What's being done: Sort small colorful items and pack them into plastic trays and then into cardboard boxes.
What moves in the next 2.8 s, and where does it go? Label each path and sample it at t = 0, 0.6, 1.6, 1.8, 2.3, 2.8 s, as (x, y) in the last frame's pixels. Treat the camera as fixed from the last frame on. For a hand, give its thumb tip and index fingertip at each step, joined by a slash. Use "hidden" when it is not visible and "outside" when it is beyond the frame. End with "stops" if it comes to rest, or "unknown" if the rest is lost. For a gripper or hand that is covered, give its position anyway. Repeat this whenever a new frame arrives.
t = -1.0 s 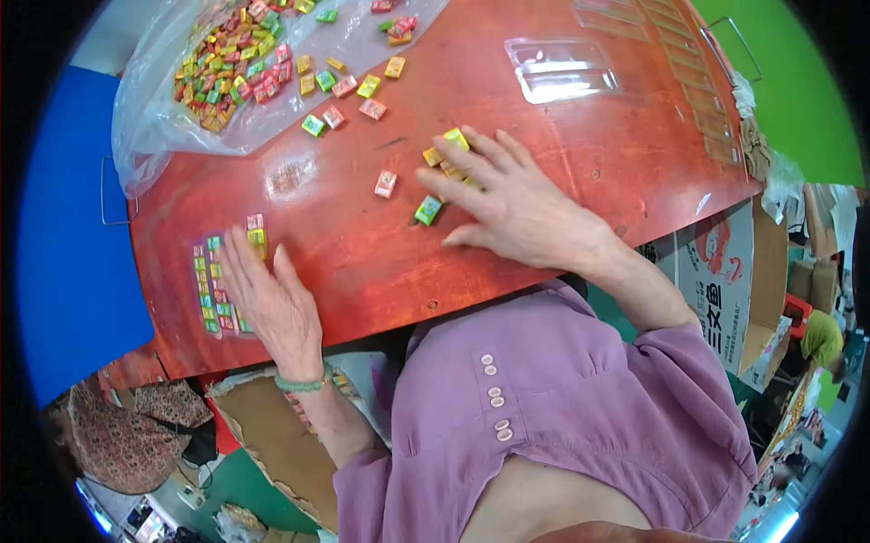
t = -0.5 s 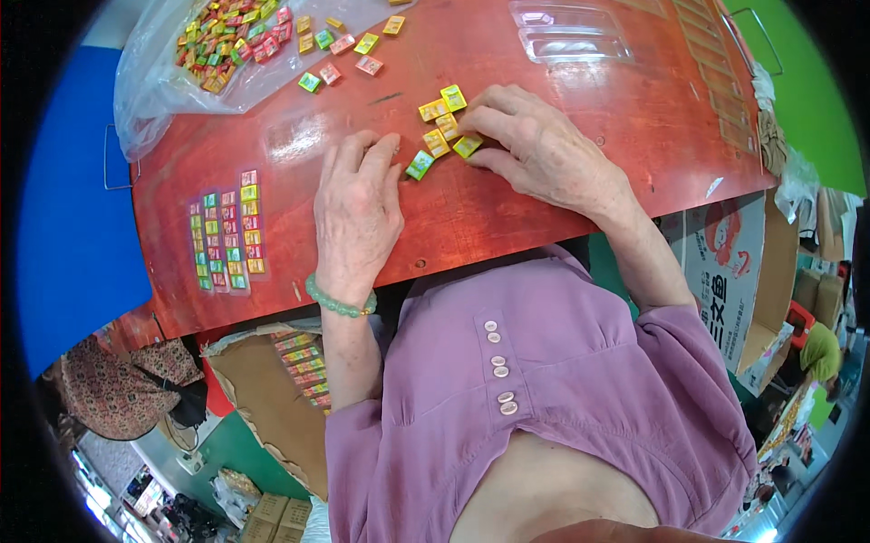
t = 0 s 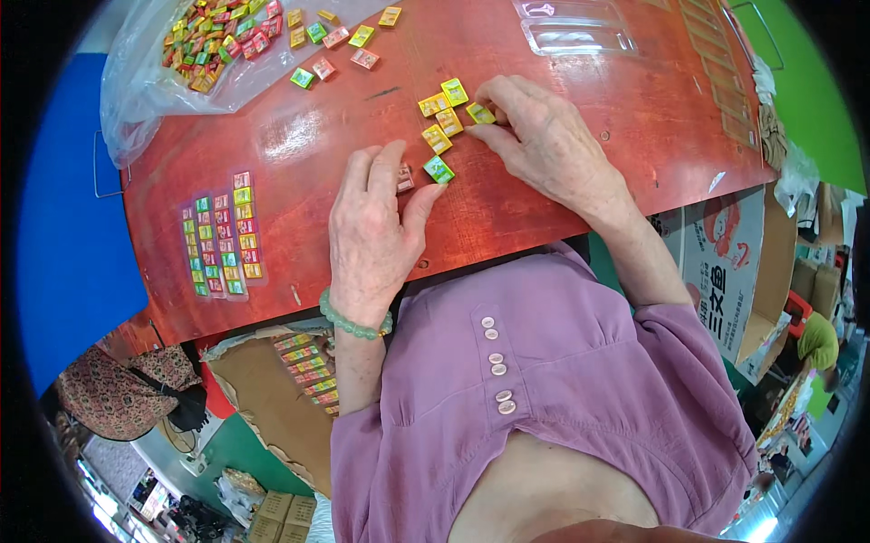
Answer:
green wrapped candy: (439, 170) (428, 168) (413, 145) (385, 144) (378, 157) (380, 156)
bright yellow wrapped candy: (455, 92) (455, 92) (455, 92) (455, 92) (455, 92) (424, 82)
orange-yellow wrapped candy: (434, 105) (427, 102) (426, 98) (420, 100) (434, 143) (434, 143)
orange-yellow wrapped candy: (450, 122) (450, 122) (452, 98) (437, 97) (452, 135) (452, 135)
orange-yellow wrapped candy: (436, 138) (436, 138) (424, 134) (395, 132) (388, 146) (389, 145)
bright yellow wrapped candy: (480, 114) (467, 121) (468, 99) (450, 96) (467, 129) (467, 129)
left hand: (430, 189)/(402, 159) (427, 187)/(414, 159) (424, 152)/(407, 130) (399, 147)/(381, 128) (387, 164)/(371, 138) (390, 163)/(373, 138)
right hand: (481, 125)/(490, 105) (463, 139)/(450, 104) (451, 114)/(455, 87) (433, 107)/(433, 79) (455, 138)/(436, 106) (420, 97)/(427, 72)

